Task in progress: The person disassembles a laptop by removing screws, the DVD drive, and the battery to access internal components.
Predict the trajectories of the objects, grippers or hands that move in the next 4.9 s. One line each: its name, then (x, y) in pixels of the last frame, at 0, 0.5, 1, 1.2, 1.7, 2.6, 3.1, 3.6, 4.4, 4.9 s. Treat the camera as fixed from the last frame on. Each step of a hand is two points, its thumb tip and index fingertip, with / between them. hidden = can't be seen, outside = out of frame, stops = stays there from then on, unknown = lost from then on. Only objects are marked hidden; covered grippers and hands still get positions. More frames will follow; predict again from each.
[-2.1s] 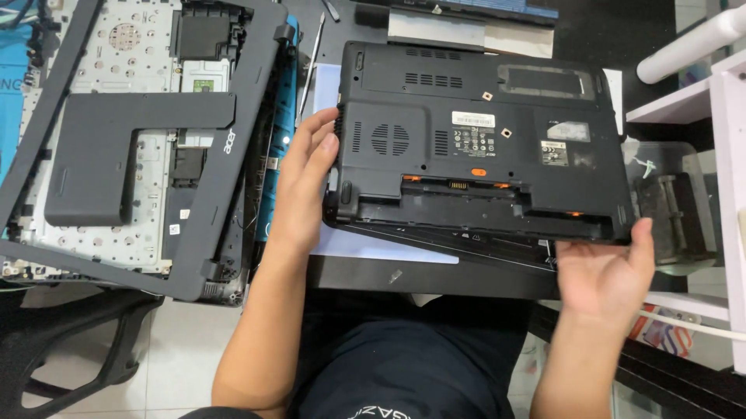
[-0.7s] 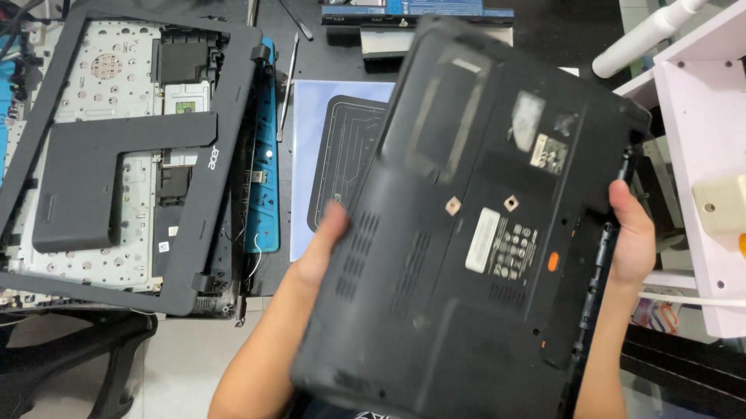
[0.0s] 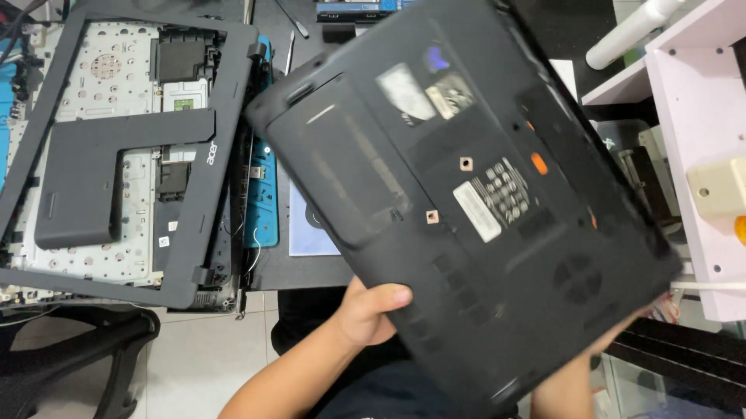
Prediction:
black laptop: (466, 204) (447, 159) (437, 142) (440, 142) (440, 148) (442, 145) (450, 138) (446, 140) (432, 156) (435, 143)
long black laptop access cover: (390, 233) (431, 228) (435, 207) (438, 200) (435, 198) (438, 201) (447, 193) (459, 203) (437, 214) (438, 202)
left hand: (406, 296)/(430, 253) (296, 252)/(358, 200) (291, 182)/(312, 170) (301, 169)/(317, 156) (309, 170)/(306, 154) (321, 169)/(313, 154) (378, 221)/(331, 146) (343, 182)/(344, 157) (326, 192)/(299, 157) (327, 172)/(315, 140)
right hand: (665, 308)/(557, 223) (575, 218)/(569, 172) (559, 159)/(547, 121) (548, 159)/(541, 126) (559, 145)/(552, 124) (557, 140)/(565, 128) (547, 149)/(572, 127) (549, 148)/(571, 128) (538, 159)/(555, 137) (528, 158)/(558, 128)

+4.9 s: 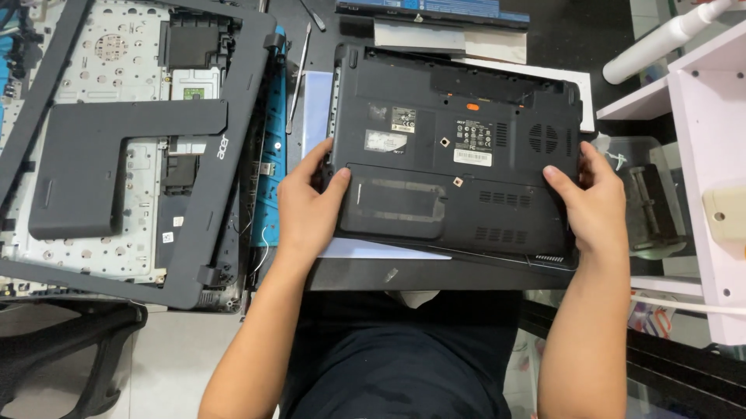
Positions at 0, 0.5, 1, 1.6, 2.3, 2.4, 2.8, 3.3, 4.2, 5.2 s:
black laptop: (457, 151) (455, 151) (461, 148) (474, 144) (473, 150) (468, 153) (456, 163) (452, 160) (443, 161) (450, 165)
long black laptop access cover: (455, 212) (456, 215) (463, 214) (481, 209) (471, 212) (464, 214) (452, 223) (451, 221) (449, 222) (445, 221)
screwdriver with black and blue handle: hidden hidden hidden hidden (581, 308) (644, 253) (592, 190) (581, 175) hidden hidden
left hand: (346, 174)/(335, 140) (339, 181)/(327, 144) (335, 169)/(318, 135) (358, 161)/(346, 128) (348, 165)/(340, 147) (352, 178)/(342, 157) (350, 195)/(339, 169) (349, 187)/(334, 164) (348, 184)/(323, 159) (433, 253)/(408, 197)
right hand: (547, 173)/(578, 144) (456, 256)/(478, 202) (521, 261)/(539, 259) (504, 259)/(517, 259) (614, 359)/(605, 363) (636, 339)/(627, 342) (611, 253)/(607, 258) (596, 214)/(593, 218) (439, 244)/(465, 193) (440, 177)/(463, 187)

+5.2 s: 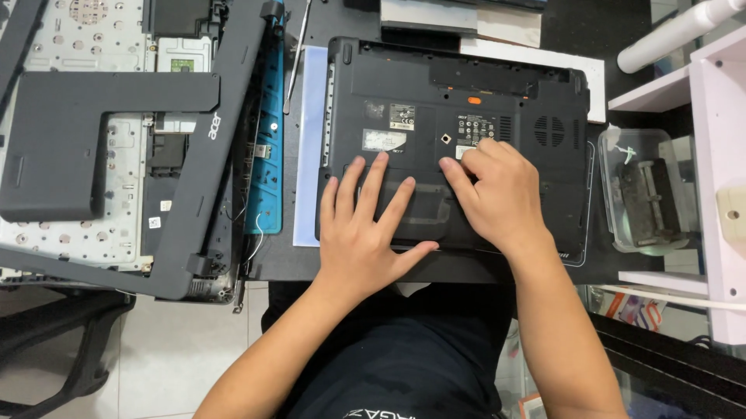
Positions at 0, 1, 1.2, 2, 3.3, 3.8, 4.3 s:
long black laptop access cover: (449, 209) (515, 319) (540, 301) (360, 240) hidden hidden hidden
left hand: (435, 242)/(411, 183) (395, 403)/(396, 403) (396, 337)/(398, 283) (341, 268)/(351, 239) unknown
right hand: (445, 161)/(469, 173) (567, 327)/(550, 318) (570, 299)/(566, 296) (492, 276)/(489, 271) (448, 262)/(454, 263) (444, 262)/(450, 264) (462, 272)/(468, 271)

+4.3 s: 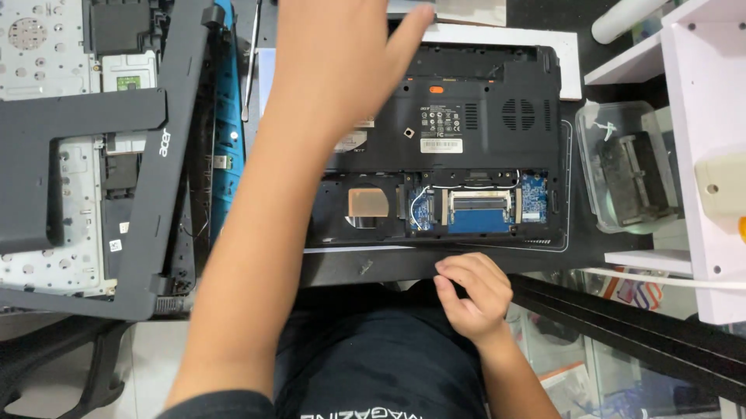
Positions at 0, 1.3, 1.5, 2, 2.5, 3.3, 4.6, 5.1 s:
right hand: (438, 269)/(444, 268) (547, 217)/(573, 194) (538, 199)/(567, 186) (545, 196)/(564, 194) (544, 179)/(566, 198) (510, 189)/(539, 154) (474, 141)/(497, 95) (448, 87)/(445, 83)

